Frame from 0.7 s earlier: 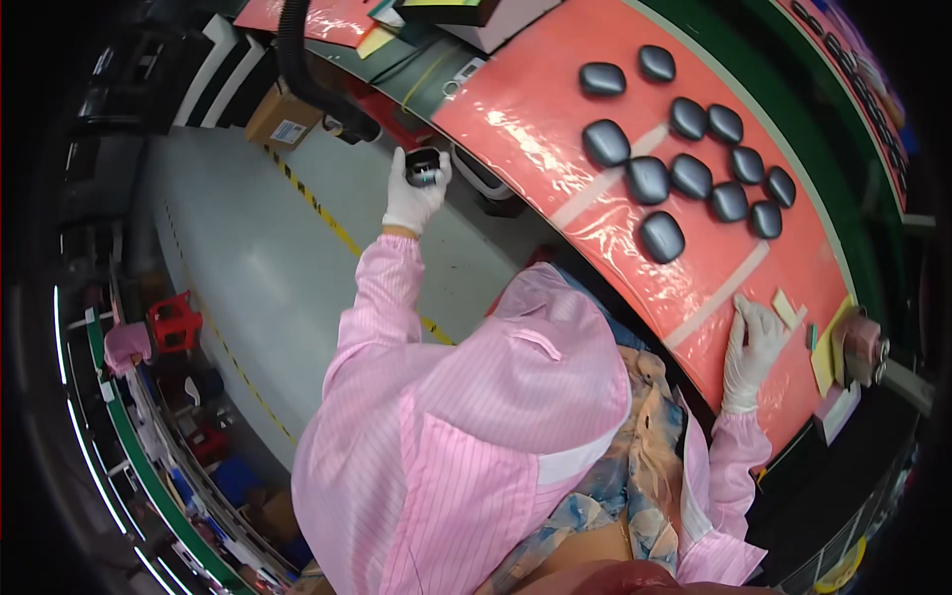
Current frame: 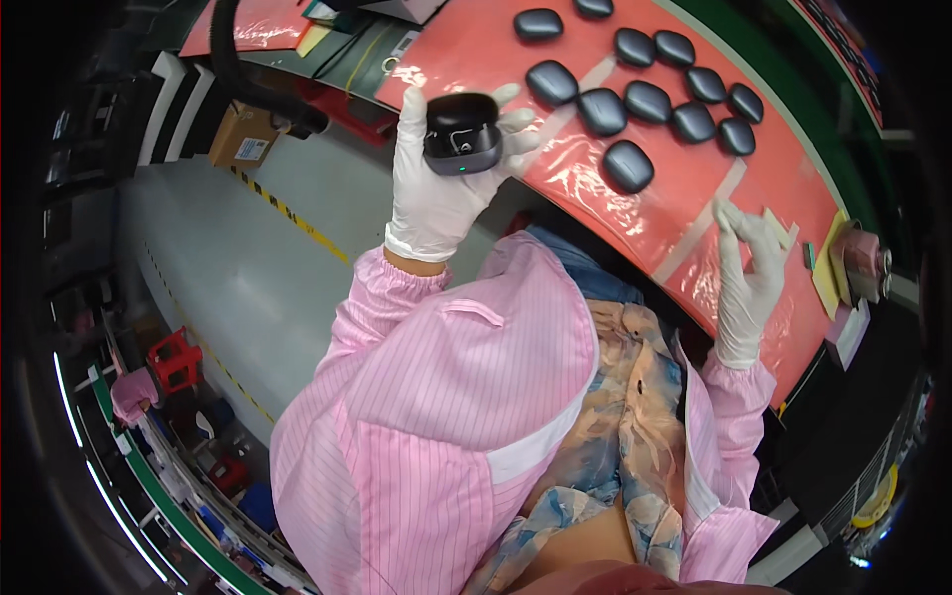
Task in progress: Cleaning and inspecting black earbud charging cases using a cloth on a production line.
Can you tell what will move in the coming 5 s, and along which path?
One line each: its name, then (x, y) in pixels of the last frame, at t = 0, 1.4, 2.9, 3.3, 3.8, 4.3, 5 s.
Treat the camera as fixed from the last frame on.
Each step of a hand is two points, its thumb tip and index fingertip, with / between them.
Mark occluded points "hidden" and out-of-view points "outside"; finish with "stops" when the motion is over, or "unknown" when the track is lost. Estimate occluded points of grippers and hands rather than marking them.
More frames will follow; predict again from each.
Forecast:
black earbud charging case: (463, 135) (748, 174) (744, 195) (749, 193) (751, 203) (744, 202) (756, 190)
small white cleaning cloth: (724, 213) (890, 250) (759, 209) (743, 205) (734, 209) (774, 213) (723, 219)
left hand: (396, 95)/(506, 99) (757, 112)/(772, 153) (767, 166)/(760, 161) (755, 164)/(758, 158) (751, 159)/(767, 167) (728, 123)/(773, 170) (749, 150)/(770, 161)
right hand: (723, 232)/(723, 211) (887, 263)/(889, 249) (766, 238)/(765, 221) (740, 226)/(742, 206) (750, 243)/(749, 217) (781, 243)/(784, 224) (737, 243)/(734, 220)

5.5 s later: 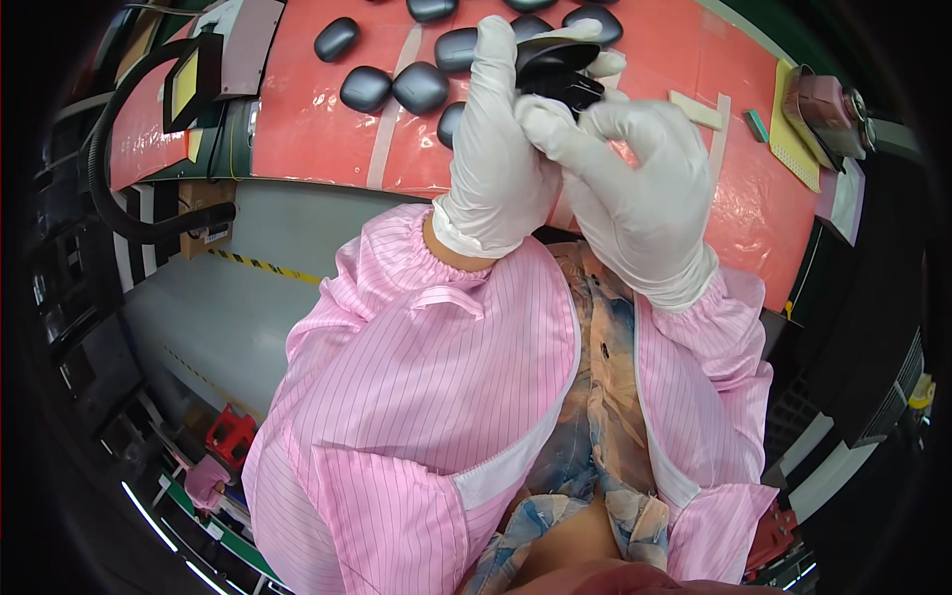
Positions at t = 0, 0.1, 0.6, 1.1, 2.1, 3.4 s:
black earbud charging case: (559, 80) (551, 89) (574, 97) (572, 107) (598, 138) (601, 115)
small white cleaning cloth: (535, 115) (611, 115) (630, 87) (692, 134) (634, 127) (613, 100)
left hand: (474, 28)/(582, 35) (463, 30)/(585, 43) (509, 26)/(611, 48) (484, 20)/(638, 64) (562, 56)/(633, 124) (590, 69)/(630, 72)
right hand: (593, 148)/(556, 119) (627, 154)/(602, 123) (641, 133)/(624, 104) (695, 161)/(684, 134) (660, 142)/(652, 120) (648, 135)/(636, 101)

